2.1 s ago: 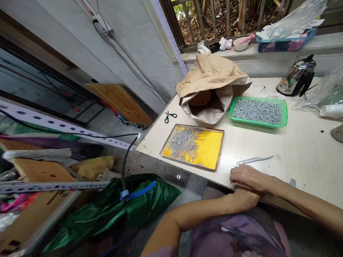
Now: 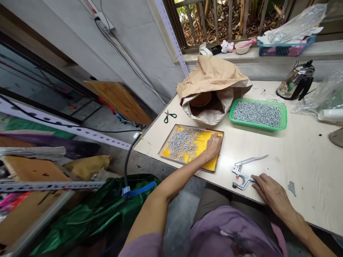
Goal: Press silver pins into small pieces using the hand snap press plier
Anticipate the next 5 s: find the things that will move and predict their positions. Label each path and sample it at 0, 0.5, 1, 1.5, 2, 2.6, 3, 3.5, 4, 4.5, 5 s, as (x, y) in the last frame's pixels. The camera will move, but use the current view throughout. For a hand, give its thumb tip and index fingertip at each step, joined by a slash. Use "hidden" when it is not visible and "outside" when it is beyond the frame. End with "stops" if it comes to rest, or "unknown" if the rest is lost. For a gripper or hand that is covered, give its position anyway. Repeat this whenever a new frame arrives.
silver hand snap press plier: (245, 175) (244, 174) (245, 174) (245, 174) (244, 174) (256, 177) (257, 181) (242, 177) (250, 166) (241, 183) (242, 179)
left hand: (217, 140)/(219, 141) (217, 138)/(219, 140) (238, 180)/(235, 183) (236, 182)/(234, 184) (236, 181)/(234, 185) (253, 183)/(259, 168) (255, 183)/(253, 182) (267, 217)/(269, 197) (268, 219)/(267, 200) (202, 153)/(203, 154) (196, 146)/(196, 149)
right hand: (255, 182)/(251, 178) (255, 182)/(251, 180) (259, 184)/(251, 180) (255, 184)/(251, 178) (253, 182)/(250, 160) (258, 184)/(257, 165) (259, 182)/(261, 186) (261, 166)/(261, 168) (234, 182)/(236, 185) (233, 172)/(235, 175) (232, 181)/(235, 181)

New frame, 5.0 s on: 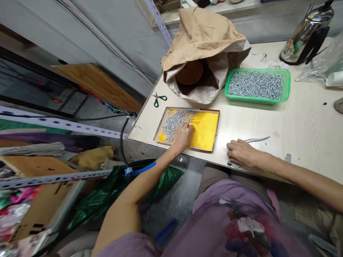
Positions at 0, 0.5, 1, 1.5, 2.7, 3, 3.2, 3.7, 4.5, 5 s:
silver hand snap press plier: (240, 156) (241, 154) (244, 154) (242, 154) (242, 155) (242, 155) (242, 155) (250, 154) (254, 145) (245, 145)
left hand: (192, 128)/(192, 131) (189, 128)/(192, 131) (203, 134)/(204, 135) (233, 156)/(229, 160) (234, 162)/(229, 163) (233, 162)/(229, 163) (232, 161)/(227, 164) (249, 157)/(254, 142) (252, 147)/(249, 145) (265, 175)/(267, 158)
right hand: (229, 158)/(233, 158) (229, 150)/(228, 152) (259, 94)/(258, 87) (256, 163)/(254, 165) (249, 165)/(250, 142) (249, 164)/(249, 140) (250, 161)/(250, 144) (250, 157)/(249, 144) (258, 146)/(255, 147) (263, 132)/(261, 133)

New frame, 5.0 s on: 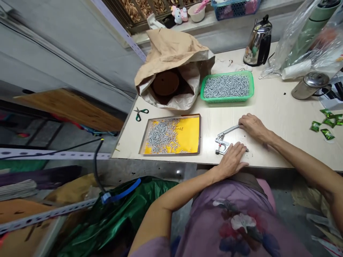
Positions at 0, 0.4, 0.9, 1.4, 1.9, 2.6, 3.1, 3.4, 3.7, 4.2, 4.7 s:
silver hand snap press plier: (226, 141) (228, 132) (225, 141) (225, 141) (226, 141) (228, 143) (227, 143) (227, 142) (232, 141) (235, 143) (234, 140)
left hand: (248, 164)/(248, 148) (239, 170)/(240, 164) (175, 122)/(176, 123) (176, 120)/(179, 122) (218, 148)/(217, 148) (220, 150)/(218, 153) (220, 150)/(219, 153) (220, 150)/(217, 153) (229, 148)/(230, 139) (236, 145)/(233, 142) (236, 146)/(238, 139)
right hand: (240, 126)/(240, 128) (218, 148)/(221, 149) (224, 96)/(223, 96) (232, 106)/(228, 108) (237, 145)/(235, 148) (235, 148)/(234, 140) (235, 150)/(232, 127) (236, 145)/(232, 129) (237, 145)/(232, 131) (236, 144)/(238, 142) (238, 140)/(238, 134)

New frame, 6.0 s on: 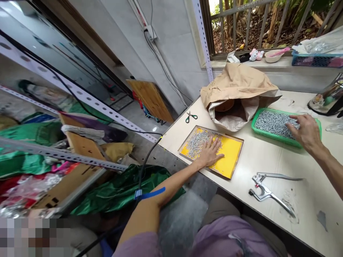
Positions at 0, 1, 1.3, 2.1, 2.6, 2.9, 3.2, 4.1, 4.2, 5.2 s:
silver hand snap press plier: (267, 188) (264, 185) (263, 188) (263, 188) (262, 188) (264, 188) (264, 188) (278, 195) (281, 196) (268, 191)
left hand: (223, 155)/(220, 142) (226, 148)/(227, 150) (254, 185)/(251, 187) (253, 188)/(248, 190) (252, 193)/(246, 194) (254, 196)/(247, 195) (255, 196)/(247, 195) (270, 202)/(276, 191) (273, 202)/(284, 188) (290, 234)/(295, 213)
right hand: (287, 119)/(283, 117) (268, 181)/(265, 182) (280, 203)/(279, 207) (286, 208)/(279, 210) (284, 206)/(278, 210) (283, 206)/(277, 208) (275, 202)/(279, 176) (279, 204)/(278, 182) (280, 207)/(282, 184) (290, 185)/(288, 184)

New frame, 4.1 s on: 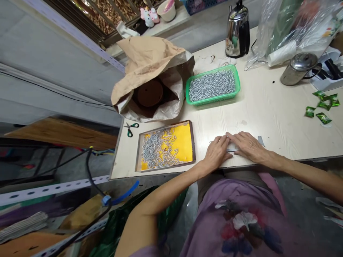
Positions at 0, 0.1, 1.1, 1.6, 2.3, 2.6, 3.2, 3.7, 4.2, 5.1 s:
silver hand snap press plier: (230, 145) (232, 145) (221, 148) (217, 139) (220, 148) (218, 145) (222, 147) (222, 147) (222, 147) (234, 146)
left hand: (229, 153)/(229, 143) (232, 151)/(234, 136) (247, 165)/(245, 149) (234, 176)/(235, 172) (174, 148)/(177, 151) (203, 151)/(203, 151) (218, 154)/(216, 157) (220, 155)/(214, 160) (218, 154)/(213, 160) (234, 151)/(232, 144)
right hand: (235, 150)/(226, 135) (236, 151)/(230, 135) (236, 131)/(236, 131) (212, 157)/(216, 158) (198, 77)/(195, 76) (225, 148)/(223, 145) (239, 151)/(236, 155) (235, 152)/(233, 150) (231, 149)/(228, 135) (237, 148)/(236, 144)

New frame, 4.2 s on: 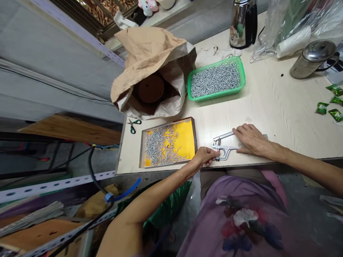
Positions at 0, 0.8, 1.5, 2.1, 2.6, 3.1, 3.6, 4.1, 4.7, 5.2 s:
silver hand snap press plier: (225, 145) (238, 144) (230, 140) (223, 138) (224, 148) (226, 149) (227, 147) (226, 147) (230, 145) (238, 146)
left hand: (221, 152)/(216, 158) (238, 149)/(236, 142) (241, 156)/(243, 144) (229, 171)/(231, 164) (179, 147)/(181, 151) (217, 153)/(215, 155) (221, 155)/(217, 157) (223, 155)/(217, 158) (230, 153)/(231, 145) (238, 152)/(238, 143)
right hand: (235, 147)/(231, 132) (241, 146)/(240, 142) (244, 134)/(242, 133) (217, 156)/(220, 157) (207, 88)/(205, 90) (236, 153)/(234, 151) (241, 152)/(240, 156) (237, 155)/(231, 130) (238, 149)/(230, 134) (240, 149)/(241, 145)

